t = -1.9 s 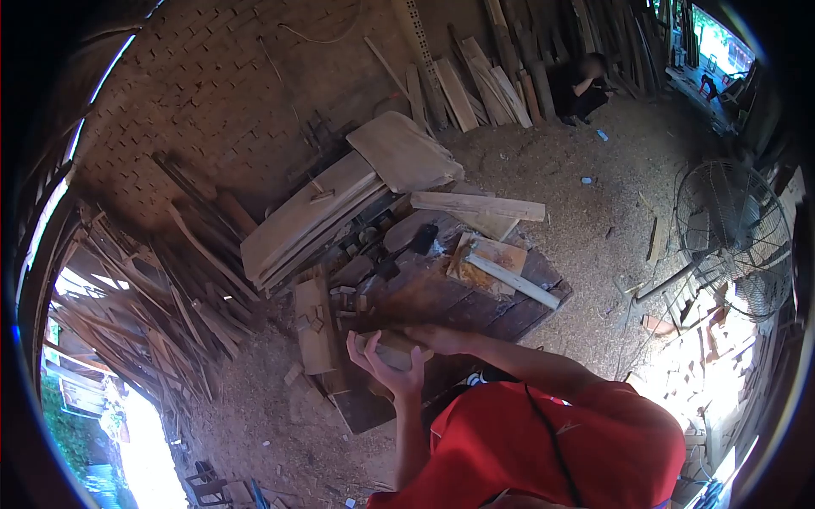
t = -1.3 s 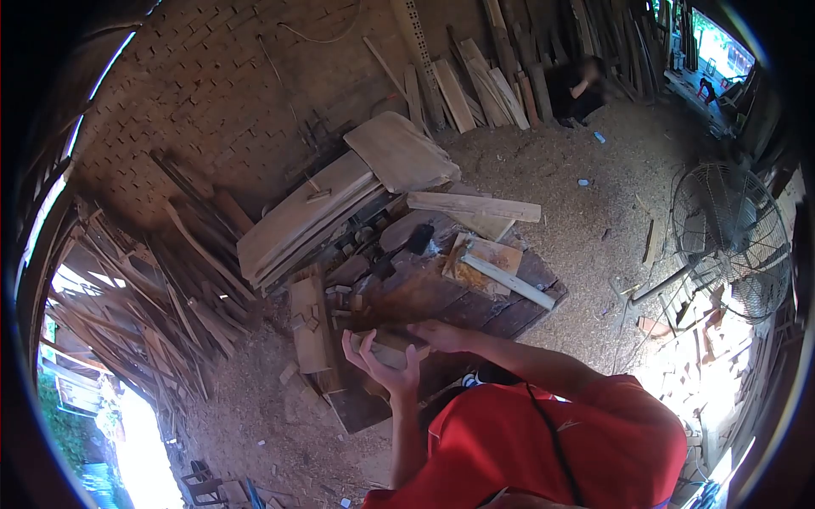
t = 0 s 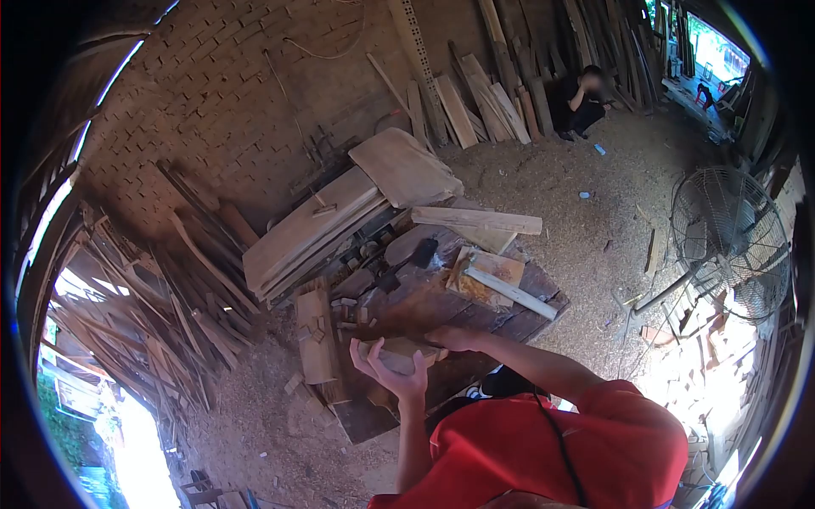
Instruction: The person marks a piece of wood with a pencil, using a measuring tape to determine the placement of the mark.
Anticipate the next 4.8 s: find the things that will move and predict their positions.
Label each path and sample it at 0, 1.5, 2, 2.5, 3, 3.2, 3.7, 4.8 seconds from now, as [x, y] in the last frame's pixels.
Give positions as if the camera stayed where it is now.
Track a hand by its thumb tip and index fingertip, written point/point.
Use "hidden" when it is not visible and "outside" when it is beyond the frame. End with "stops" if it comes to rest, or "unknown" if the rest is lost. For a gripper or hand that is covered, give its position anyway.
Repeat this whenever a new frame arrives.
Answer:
small wooden block: [401, 355] [419, 331] [412, 304] [408, 300] [407, 304] [401, 306] [377, 301] [404, 306]
flat dark sanding stick: [420, 340] [444, 320] [426, 289] [432, 294] [428, 282] [421, 278] [397, 301] [426, 319]
left hand: [419, 349]/[382, 341] [436, 335]/[404, 325] [418, 305]/[393, 292] [414, 303]/[391, 288] [408, 304]/[390, 283] [398, 301]/[379, 290] [403, 304]/[361, 291] [415, 303]/[394, 278]
right hand: [423, 340]/[418, 342] [449, 315]/[444, 322] [436, 292]/[431, 303] [436, 295]/[431, 303] [430, 289]/[425, 296] [424, 285]/[419, 294] [400, 306]/[397, 308] [432, 321]/[430, 322]

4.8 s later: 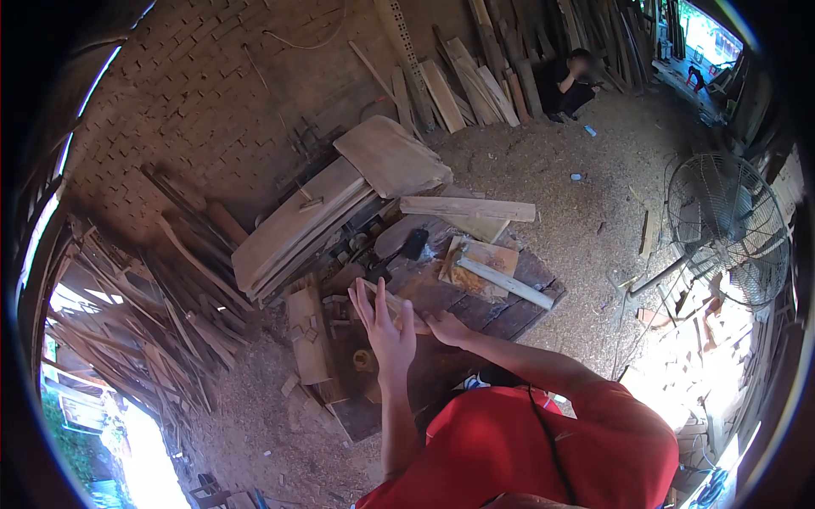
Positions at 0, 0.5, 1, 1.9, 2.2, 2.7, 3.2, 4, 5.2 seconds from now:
small wooden block: [395, 307] [392, 305] [387, 316] [397, 309] [399, 298] [385, 303] [408, 318] [415, 315] [415, 314]
flat dark sanding stick: [419, 314] [403, 306] [383, 296] [419, 312] [425, 315] [441, 311] [454, 285] [428, 290] [422, 283]
left hand: [407, 303]/[383, 278] [401, 302]/[380, 279] [400, 307]/[367, 286] [404, 300]/[375, 276] [404, 301]/[386, 268] [387, 300]/[371, 300] [405, 329]/[398, 320] [425, 320]/[399, 322] [420, 317]/[396, 320]
right hand: [426, 316]/[424, 316] [407, 306]/[396, 307] [389, 300]/[378, 294] [418, 311]/[412, 312] [429, 314]/[427, 323] [447, 301]/[440, 310] [459, 284]/[450, 294] [439, 295]/[441, 312] [434, 299]/[422, 293]

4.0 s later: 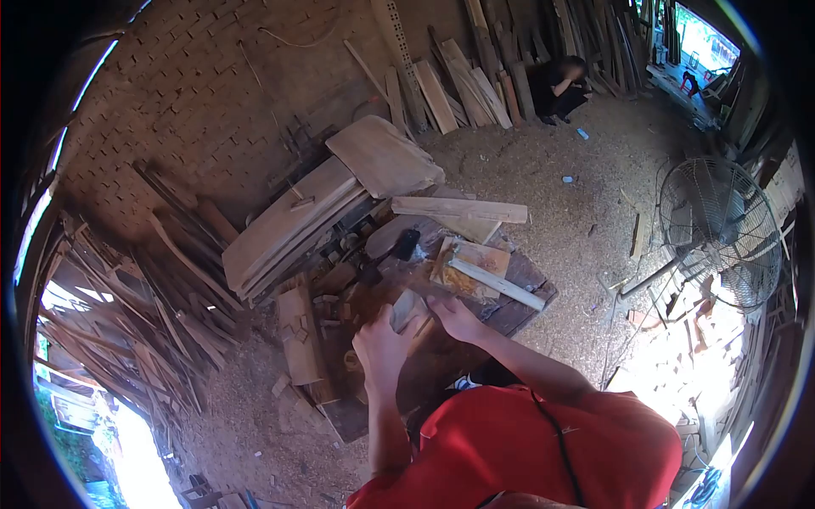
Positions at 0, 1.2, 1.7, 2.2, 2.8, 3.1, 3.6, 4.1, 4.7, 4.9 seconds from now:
flat dark sanding stick: [420, 290] [414, 284] [420, 295] [406, 287] [415, 302] [405, 300] [407, 295] [398, 295] [410, 302] [408, 299]
right hand: [431, 295]/[432, 312] [426, 299]/[414, 293] [422, 303]/[405, 292] [421, 296]/[398, 283] [420, 302]/[399, 297] [418, 302]/[395, 295] [420, 299]/[402, 292] [416, 297]/[390, 291] [423, 302]/[406, 303] [424, 301]/[402, 306]

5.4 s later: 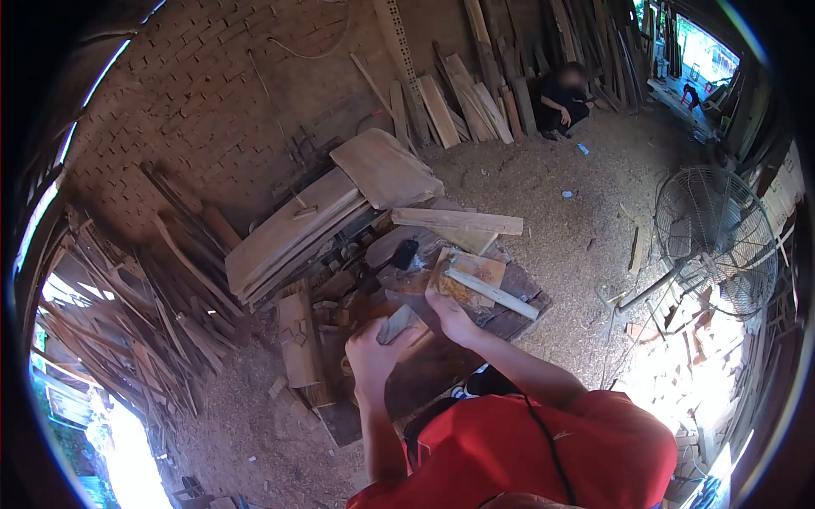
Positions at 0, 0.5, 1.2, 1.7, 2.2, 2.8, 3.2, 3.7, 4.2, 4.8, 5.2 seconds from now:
small wooden block: [401, 328] [405, 342] [389, 361] [377, 374] [379, 385] [379, 385] [383, 377] [390, 369] [387, 376] [387, 371] [392, 368]
flat dark sanding stick: [419, 290] [424, 320] [392, 348] [373, 357] [399, 364] [384, 363] [394, 357] [416, 353] [388, 365] [380, 355] [393, 350]
left hand: [415, 331]/[391, 324] [371, 313]/[362, 306] [371, 347]/[370, 332] [354, 375]/[340, 348] [357, 387]/[344, 360] [356, 383]/[346, 357] [358, 373]/[351, 349] [363, 366]/[359, 344] [362, 372]/[358, 349] [363, 366]/[360, 344] [363, 364]/[361, 344]
right hand: [429, 290]/[408, 297] [428, 318]/[419, 336] [402, 346]/[387, 351] [381, 352]/[371, 358] [389, 360]/[389, 367] [392, 367]/[382, 365] [401, 363]/[393, 361] [415, 362]/[408, 354] [402, 377]/[380, 363] [385, 355]/[381, 361] [393, 355]/[390, 361]

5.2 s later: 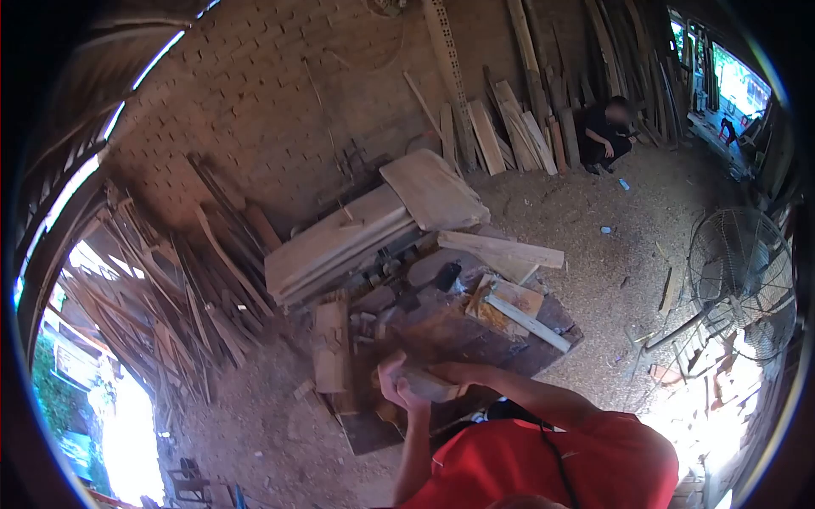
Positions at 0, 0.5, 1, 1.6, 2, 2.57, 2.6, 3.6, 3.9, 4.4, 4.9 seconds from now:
small wooden block: [428, 384] [432, 373] [438, 363] [430, 347] [428, 351] [435, 352] [436, 353] [425, 362] [421, 369] [416, 378] [414, 377]
flat dark sanding stick: [427, 368] [468, 365] [503, 349] [496, 353] [486, 354] [444, 347] [444, 346] [422, 351] [413, 355] [417, 360] [421, 363]
left hand: [401, 377]/[401, 358] [412, 355]/[409, 352] [438, 367]/[425, 339] [431, 342]/[411, 323] [427, 336]/[397, 301] [428, 322]/[398, 303] [428, 322]/[395, 304] [406, 350]/[406, 336] [402, 361]/[404, 349] [397, 376]/[398, 364] [395, 372]/[397, 361]
right hand: [426, 372]/[422, 378] [467, 365]/[468, 363] [502, 350]/[502, 352] [496, 352]/[500, 361] [486, 354]/[489, 362] [450, 352]/[440, 352] [449, 348]/[438, 348] [429, 345]/[416, 346] [417, 353]/[403, 352] [420, 354]/[414, 358] [427, 360]/[424, 362]

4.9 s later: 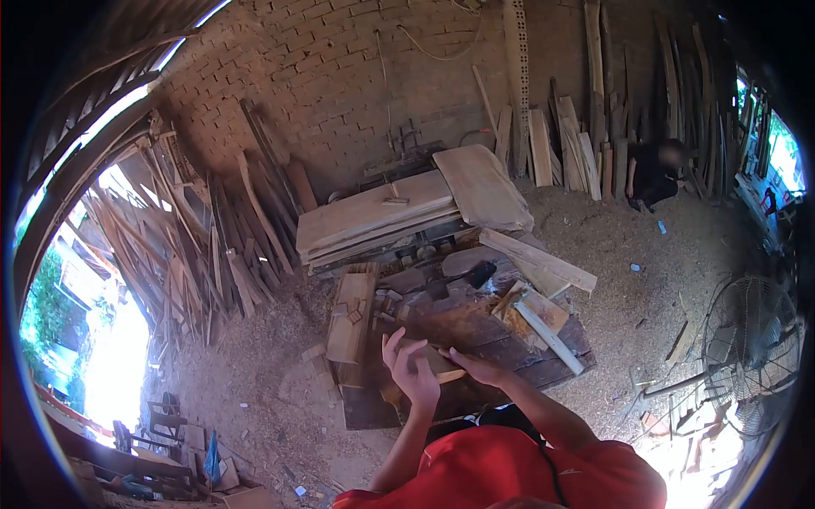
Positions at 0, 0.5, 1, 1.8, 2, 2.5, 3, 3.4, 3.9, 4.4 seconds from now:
flat dark sanding stick: [443, 352] [453, 351] [450, 352] [445, 351] [436, 349] [436, 344] [424, 344] [442, 355] [456, 363] [440, 362]
right hand: [451, 351]/[445, 352] [457, 356]/[453, 354] [457, 358]/[452, 352] [449, 350]/[444, 351] [444, 350]/[437, 349] [436, 345]/[431, 346] [435, 341]/[428, 349] [452, 358]/[447, 359] [463, 367]/[461, 368] [450, 366]/[442, 366]

